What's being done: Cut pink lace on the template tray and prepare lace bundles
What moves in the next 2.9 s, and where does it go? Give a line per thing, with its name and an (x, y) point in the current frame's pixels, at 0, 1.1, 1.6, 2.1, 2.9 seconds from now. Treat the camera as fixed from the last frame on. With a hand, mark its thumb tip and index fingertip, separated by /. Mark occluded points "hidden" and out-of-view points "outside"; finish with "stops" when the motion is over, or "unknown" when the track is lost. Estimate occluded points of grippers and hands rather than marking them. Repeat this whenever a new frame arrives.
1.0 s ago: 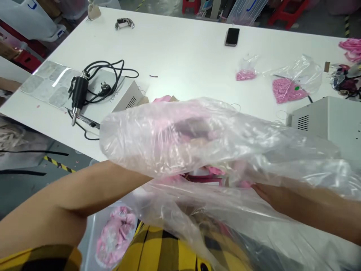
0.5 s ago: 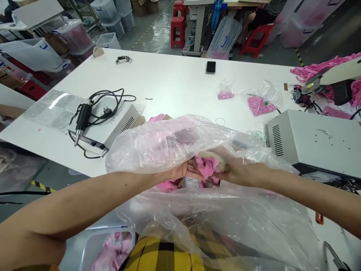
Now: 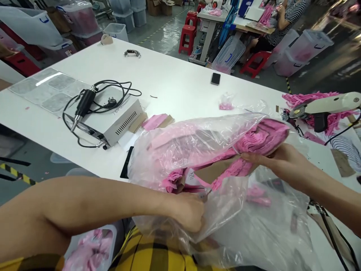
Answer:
large clear plastic bag: (212, 181) (203, 185) stops
pink lace bundle tied with cardboard: (243, 154) (212, 175) (204, 172) (210, 173) (265, 191)
left hand: (205, 224)/(198, 226) (204, 181)/(210, 164) (202, 166)/(203, 163) (209, 174)/(210, 167) (259, 218)/(257, 174)
right hand: (241, 153)/(247, 159) (231, 183)/(224, 155) (229, 191)/(229, 157) (242, 163)/(225, 150) (256, 212)/(255, 186)

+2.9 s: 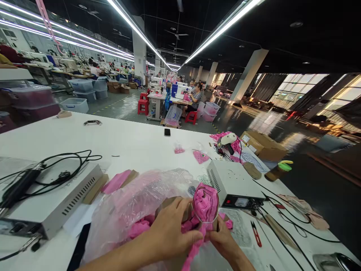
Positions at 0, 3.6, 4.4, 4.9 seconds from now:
pink lace bundle tied with cardboard: (203, 215) (202, 239) (184, 232) (178, 234)
left hand: (199, 237)/(195, 203) (172, 216)/(187, 206) (194, 218)/(187, 200) (181, 213)/(184, 206)
right hand: (205, 236)/(202, 214) (213, 221)/(201, 223) (199, 214)/(196, 199) (193, 202)/(187, 202)

